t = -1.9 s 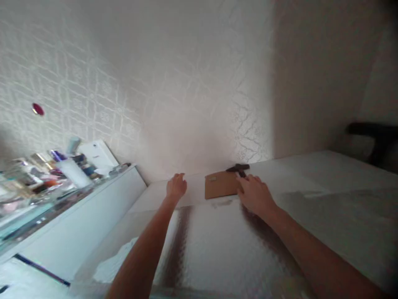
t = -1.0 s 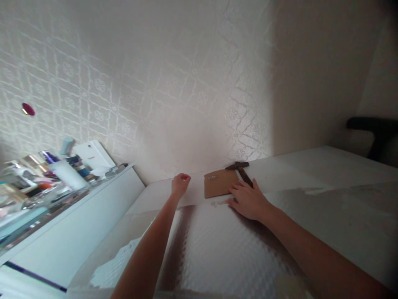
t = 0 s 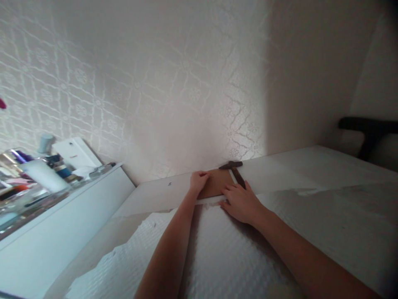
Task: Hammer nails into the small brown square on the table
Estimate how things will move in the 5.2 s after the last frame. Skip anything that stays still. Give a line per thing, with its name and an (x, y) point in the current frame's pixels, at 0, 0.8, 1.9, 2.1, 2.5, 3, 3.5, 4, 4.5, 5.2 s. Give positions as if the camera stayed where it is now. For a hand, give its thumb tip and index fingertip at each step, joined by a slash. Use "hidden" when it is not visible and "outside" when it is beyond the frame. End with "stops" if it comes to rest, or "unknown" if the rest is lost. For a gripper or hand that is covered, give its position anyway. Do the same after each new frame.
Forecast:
dark hammer with wooden handle: (236, 173) (236, 173) (236, 173) (235, 174) (236, 174) (236, 174) (221, 177) (212, 181) (215, 180) (216, 180)
small brown square board: (215, 183) (215, 183) (215, 183) (215, 183) (215, 183) (215, 183) (209, 184) stops
left hand: (209, 175)/(210, 174) (207, 175)/(210, 175) (207, 173)/(209, 175) (205, 172)/(207, 173) (207, 178)/(201, 172) (232, 203)/(224, 190) (224, 199)/(218, 187) stops
right hand: (221, 202)/(222, 195) (224, 197)/(223, 189) (237, 190)/(237, 176) (242, 190)/(241, 176) (244, 188)/(242, 180) (244, 189)/(243, 180) (227, 183)/(223, 175) (218, 187)/(213, 178) (220, 185)/(215, 179) (220, 185)/(216, 179)

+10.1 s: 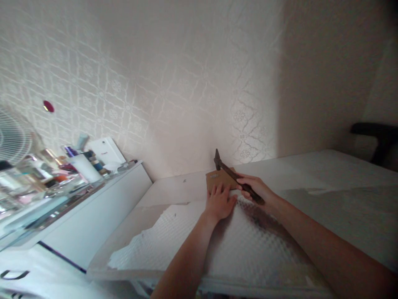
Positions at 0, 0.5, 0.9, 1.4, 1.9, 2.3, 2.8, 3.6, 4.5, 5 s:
small brown square board: (222, 180) hidden hidden hidden hidden (222, 180) (222, 180) (223, 180) (210, 183) (211, 182)
right hand: (237, 181)/(230, 174) (237, 182)/(231, 176) (237, 182)/(230, 174) (237, 182)/(230, 175) (236, 183)/(229, 175) (236, 183)/(229, 176) (237, 181)/(230, 174) (244, 184)/(238, 170) (243, 188)/(238, 177) (241, 190)/(235, 178)

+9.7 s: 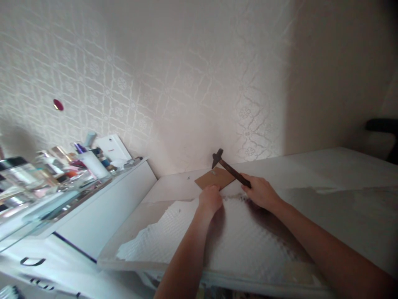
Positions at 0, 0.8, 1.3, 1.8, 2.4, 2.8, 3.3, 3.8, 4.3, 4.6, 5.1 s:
dark hammer with wooden handle: (232, 171) (247, 167) (247, 165) (246, 171) (246, 172) (246, 174) (248, 170) (251, 169) (245, 173) stops
small brown square board: (215, 179) (223, 180) (228, 180) (231, 178) stops
left hand: (216, 195)/(221, 190) (229, 191)/(217, 184) (224, 193)/(218, 183) (233, 190)/(230, 182) stops
right hand: (244, 186)/(237, 176) (248, 171)/(245, 171) (245, 173)/(244, 171) (249, 181)/(242, 170) (248, 181)/(242, 174) (249, 182)/(242, 175) (250, 178)/(245, 169) (255, 175)/(250, 168) (248, 179)/(245, 170) (248, 180)/(243, 171) (247, 180)/(242, 172)

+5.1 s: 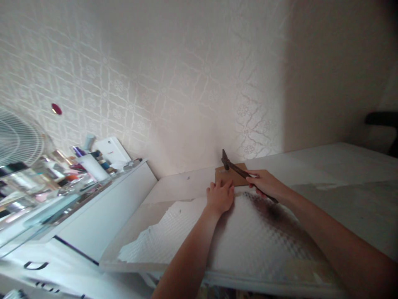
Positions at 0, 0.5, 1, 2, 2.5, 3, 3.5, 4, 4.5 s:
dark hammer with wooden handle: (243, 174) (243, 173) (244, 173) (254, 168) stops
small metal nail: hidden hidden hidden hidden hidden hidden (187, 178) (192, 176) (228, 164)
left hand: (234, 187)/(232, 180) (234, 187)/(231, 180) (234, 187)/(231, 180) (235, 188)/(232, 181) (238, 191)/(234, 186) (206, 177)/(207, 174) (184, 179)/(185, 178) (192, 177)/(191, 178) (227, 164)/(229, 162)
right hand: (246, 178)/(241, 170) (247, 178)/(243, 169) (247, 178)/(243, 170) (263, 177)/(258, 173) (267, 181)/(264, 180) (261, 181)/(262, 181) stops

